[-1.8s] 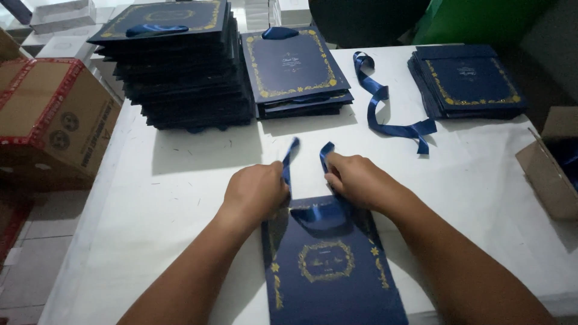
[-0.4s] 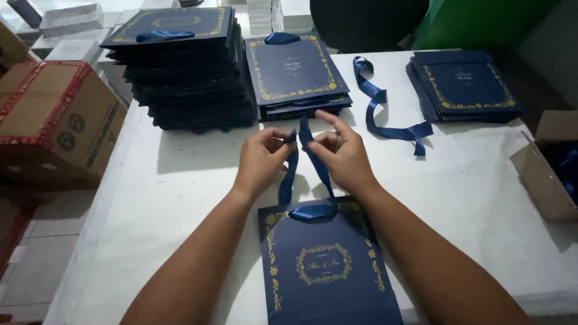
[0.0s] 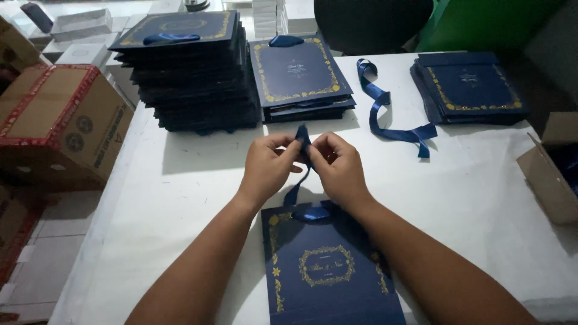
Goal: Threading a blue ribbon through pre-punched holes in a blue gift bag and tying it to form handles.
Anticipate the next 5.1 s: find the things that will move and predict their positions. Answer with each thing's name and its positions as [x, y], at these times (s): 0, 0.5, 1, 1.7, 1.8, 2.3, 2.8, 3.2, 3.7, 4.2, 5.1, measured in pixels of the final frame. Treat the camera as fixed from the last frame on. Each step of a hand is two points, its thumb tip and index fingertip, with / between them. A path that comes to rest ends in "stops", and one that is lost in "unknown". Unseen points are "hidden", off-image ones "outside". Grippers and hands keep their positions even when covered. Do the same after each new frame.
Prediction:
navy gift bag with gold print: [328, 271] [328, 271] [328, 271] [328, 271] [328, 271] [324, 266] [316, 242] [317, 224] [312, 223] [313, 222] [316, 215]
left hand: [302, 142]/[309, 145] [303, 141]/[305, 142] [294, 149]/[302, 138] [302, 145]/[307, 143] [299, 141]/[304, 144] [287, 128]/[298, 128] [268, 121]/[275, 123] [285, 134]/[269, 110] [290, 142]/[286, 112] [290, 147]/[294, 112] [294, 148]/[287, 114]
right hand: [309, 148]/[308, 155] [303, 149]/[297, 147] [305, 149]/[301, 157] [300, 155]/[299, 159] [296, 164]/[302, 153] [300, 158]/[305, 153] [305, 164]/[309, 156] [313, 157]/[307, 160] [297, 160]/[299, 165] [299, 154]/[301, 161] [305, 148]/[307, 156]

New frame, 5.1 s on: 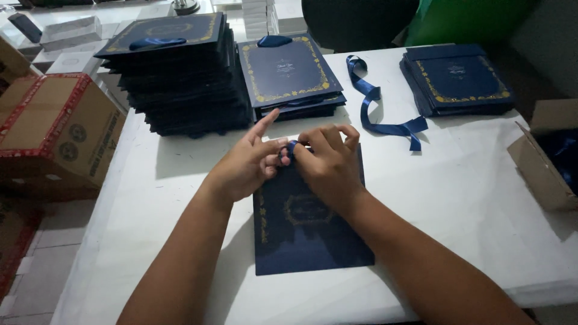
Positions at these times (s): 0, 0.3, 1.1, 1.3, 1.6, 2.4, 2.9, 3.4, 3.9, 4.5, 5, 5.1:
navy gift bag with gold print: [311, 211] [298, 220] [304, 219] [303, 219] [306, 218] [307, 218] [307, 219] [307, 223] [307, 227] stops
blue satin ribbon handle: [292, 148] [284, 153] [294, 151] [293, 150] [297, 149] [303, 145] [301, 145] [294, 141] [300, 139] [308, 148] [306, 155] [310, 156]
left hand: [285, 146]/[277, 113] [281, 161]/[262, 101] [289, 153]/[265, 90] [290, 152]/[266, 92] [292, 146]/[267, 97] [294, 138]/[286, 118] [297, 140]/[300, 135] [286, 131]/[290, 132] [312, 156]/[316, 143] [307, 160]/[310, 157] [304, 162]/[309, 158] [301, 162]/[307, 159]
right hand: [296, 145]/[298, 153] [291, 159]/[293, 159] [303, 152]/[298, 155] [298, 155]/[298, 153] [299, 147]/[303, 154] [305, 143]/[305, 140] [305, 144]/[305, 135] [299, 143]/[297, 140] [303, 143]/[305, 141] [294, 157]/[302, 147] [305, 149]/[308, 143] [302, 160]/[303, 147]

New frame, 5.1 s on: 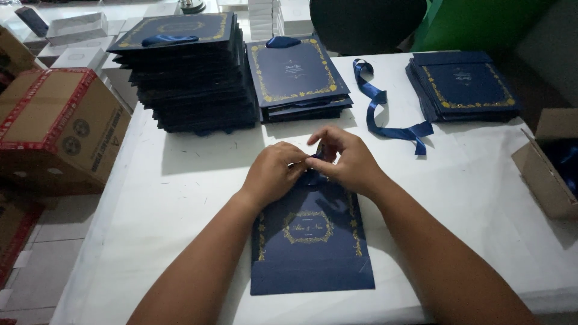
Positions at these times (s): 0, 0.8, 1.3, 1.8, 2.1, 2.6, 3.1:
navy gift bag with gold print: [310, 231] [310, 231] [335, 225] [391, 315] [392, 319] [381, 301] [434, 150]
blue satin ribbon handle: [316, 158] [311, 157] [367, 118] [387, 308] outside hidden hidden
left hand: [307, 163]/[313, 160] [306, 161]/[311, 158] [300, 177]/[299, 169] outside outside [333, 311]/[331, 235] [323, 168]/[326, 152]
right hand: [309, 162]/[310, 148] [318, 153]/[320, 150] [393, 92]/[400, 92] outside/[382, 294] outside [456, 313]/[438, 195] unknown

